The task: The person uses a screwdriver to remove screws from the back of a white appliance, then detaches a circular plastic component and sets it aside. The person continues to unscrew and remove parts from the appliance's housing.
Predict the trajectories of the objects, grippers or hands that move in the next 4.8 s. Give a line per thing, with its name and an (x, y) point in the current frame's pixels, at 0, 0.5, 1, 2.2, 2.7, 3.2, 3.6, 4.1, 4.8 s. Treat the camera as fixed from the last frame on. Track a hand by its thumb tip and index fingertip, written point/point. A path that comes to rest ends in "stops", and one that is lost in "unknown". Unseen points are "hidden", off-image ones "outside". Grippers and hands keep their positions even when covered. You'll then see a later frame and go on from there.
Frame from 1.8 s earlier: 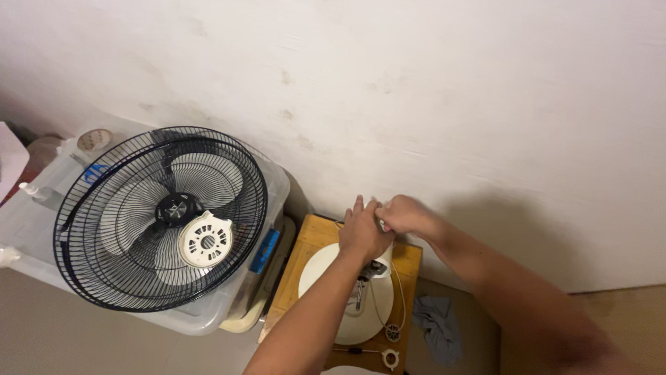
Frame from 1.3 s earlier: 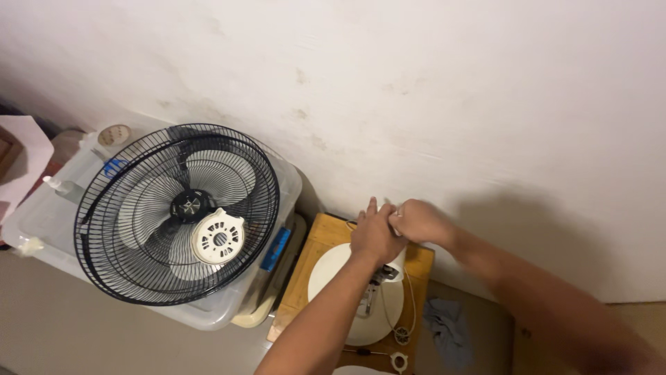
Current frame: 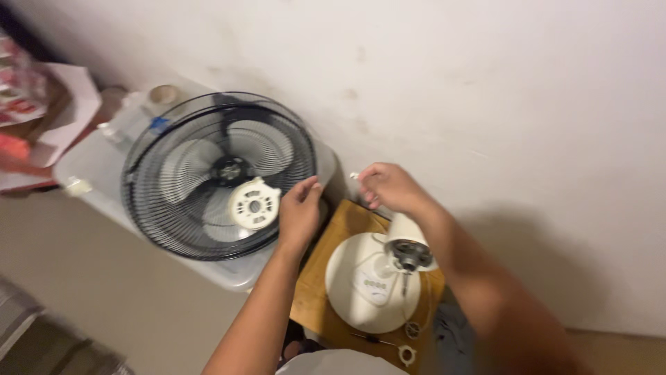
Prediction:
white fan motor housing with shaft: (410, 240) (410, 240) (410, 240) (410, 225) (412, 229) (413, 226) (411, 225) (410, 231) (405, 249)
small white oscillation knob: (356, 176) (281, 190) stops
left hand: (316, 186)/(316, 180) (238, 206)/(240, 198) (312, 203)/(312, 192) (406, 269)/(399, 287) (407, 273)/(399, 292) (391, 264)/(382, 280) (363, 236)/(355, 240) (359, 222)/(350, 222) (369, 211)/(358, 212)
right hand: (364, 181)/(360, 182) (304, 184)/(303, 185) (391, 190)/(387, 184) (436, 231)/(427, 235) (436, 201)/(408, 207) (440, 204)/(414, 206) (457, 211)/(415, 215) (448, 231)/(414, 228) (440, 252)/(411, 248)

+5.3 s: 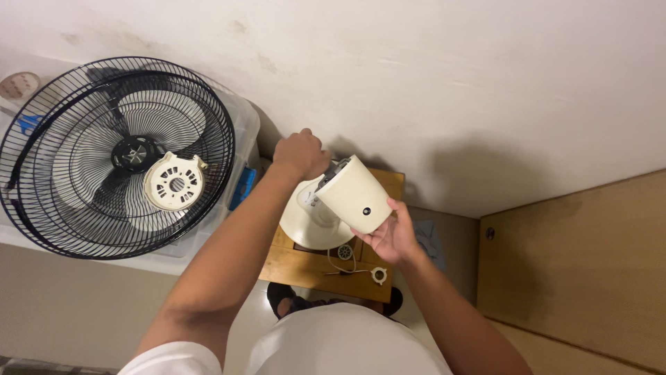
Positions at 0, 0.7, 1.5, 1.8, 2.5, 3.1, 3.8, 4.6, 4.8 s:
white fan motor housing with shaft: (354, 195) (355, 196) (366, 195) (367, 194) (360, 199) (360, 202) (362, 203) (371, 204) (367, 201)
small round slotted cap: (344, 252) (344, 252) (349, 220) hidden hidden hidden hidden hidden hidden
left hand: (325, 151)/(313, 151) (363, 184)/(333, 153) (371, 186)/(343, 158) (372, 186)/(343, 159) (362, 187)/(330, 175) (365, 188)/(339, 176) (363, 191)/(329, 175) stops
right hand: (391, 199)/(362, 200) (381, 214)/(370, 224) (336, 238)/(345, 212) (367, 200)/(375, 186) (381, 196)/(371, 185) (382, 200)/(374, 192) (383, 235)/(382, 237) (361, 275)/(354, 266) (360, 274)/(359, 272)

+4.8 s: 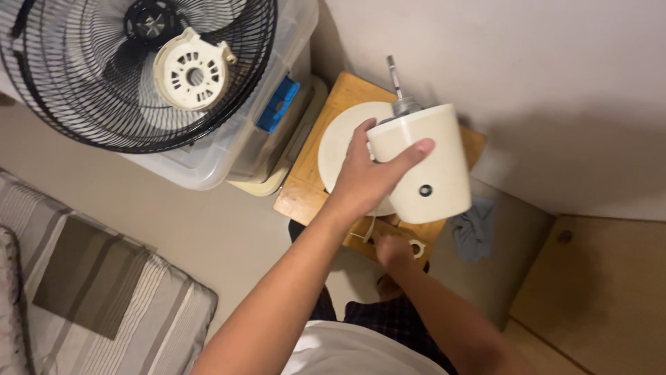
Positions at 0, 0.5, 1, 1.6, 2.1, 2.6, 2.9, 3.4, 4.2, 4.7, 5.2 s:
white fan motor housing with shaft: (420, 164) (409, 168) (415, 163) (407, 149) (408, 154) (409, 156) (410, 154) (404, 157) stops
black-grip screwdriver: (371, 241) (408, 276) (479, 180) (481, 166) (476, 172) (449, 232) (433, 236) (435, 239) (444, 249) (446, 252) (449, 253)
left hand: (423, 149)/(372, 123) (416, 157)/(361, 130) (430, 151)/(388, 142) (423, 125)/(381, 131) (421, 129)/(379, 133) (424, 136)/(384, 134) (427, 135)/(385, 135) (357, 165)/(359, 160) (440, 231)/(448, 240) (444, 229)/(442, 246) (449, 228)/(448, 241)
right hand: (380, 243)/(380, 240) (407, 286)/(409, 281) (461, 176)/(445, 174) (450, 155)/(432, 164) (457, 159)/(435, 163) (457, 231)/(436, 231) (437, 238)/(416, 234) (439, 243)/(419, 238) (445, 260)/(451, 238) (446, 277)/(434, 270) (452, 275)/(439, 271)

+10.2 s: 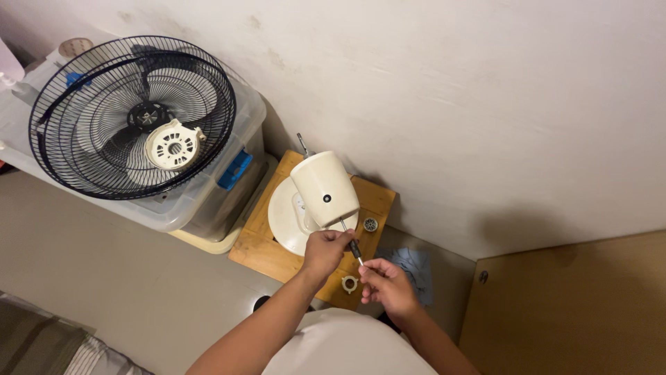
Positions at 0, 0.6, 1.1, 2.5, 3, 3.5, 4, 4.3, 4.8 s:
left hand: (352, 230)/(353, 244) (348, 225)/(357, 236) (348, 224)/(355, 235) (349, 226)/(359, 238) (354, 232)/(359, 247) (354, 235)/(353, 252) (351, 233)/(351, 245) (349, 232)/(354, 241) (317, 228)/(314, 236)
right hand: (365, 269)/(361, 270) (368, 265)/(357, 273) (368, 262)/(357, 270) (368, 257)/(358, 263) (363, 257)/(355, 263) (360, 254)/(356, 257) (356, 249)/(353, 250) (357, 249)/(351, 254) (361, 249)/(352, 253)

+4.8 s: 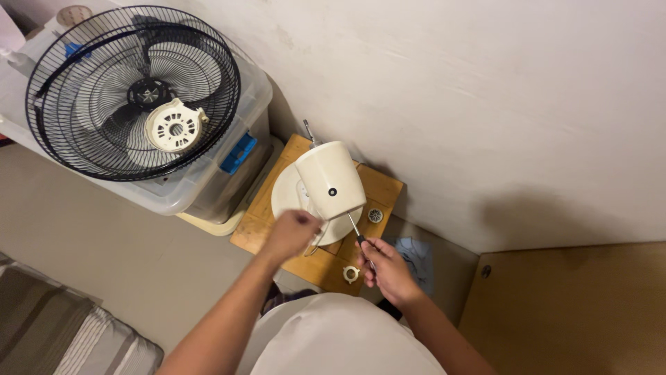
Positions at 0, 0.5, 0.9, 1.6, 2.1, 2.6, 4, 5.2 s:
left hand: (322, 221)/(318, 229) (354, 164)/(336, 131) (356, 174)/(345, 144) stops

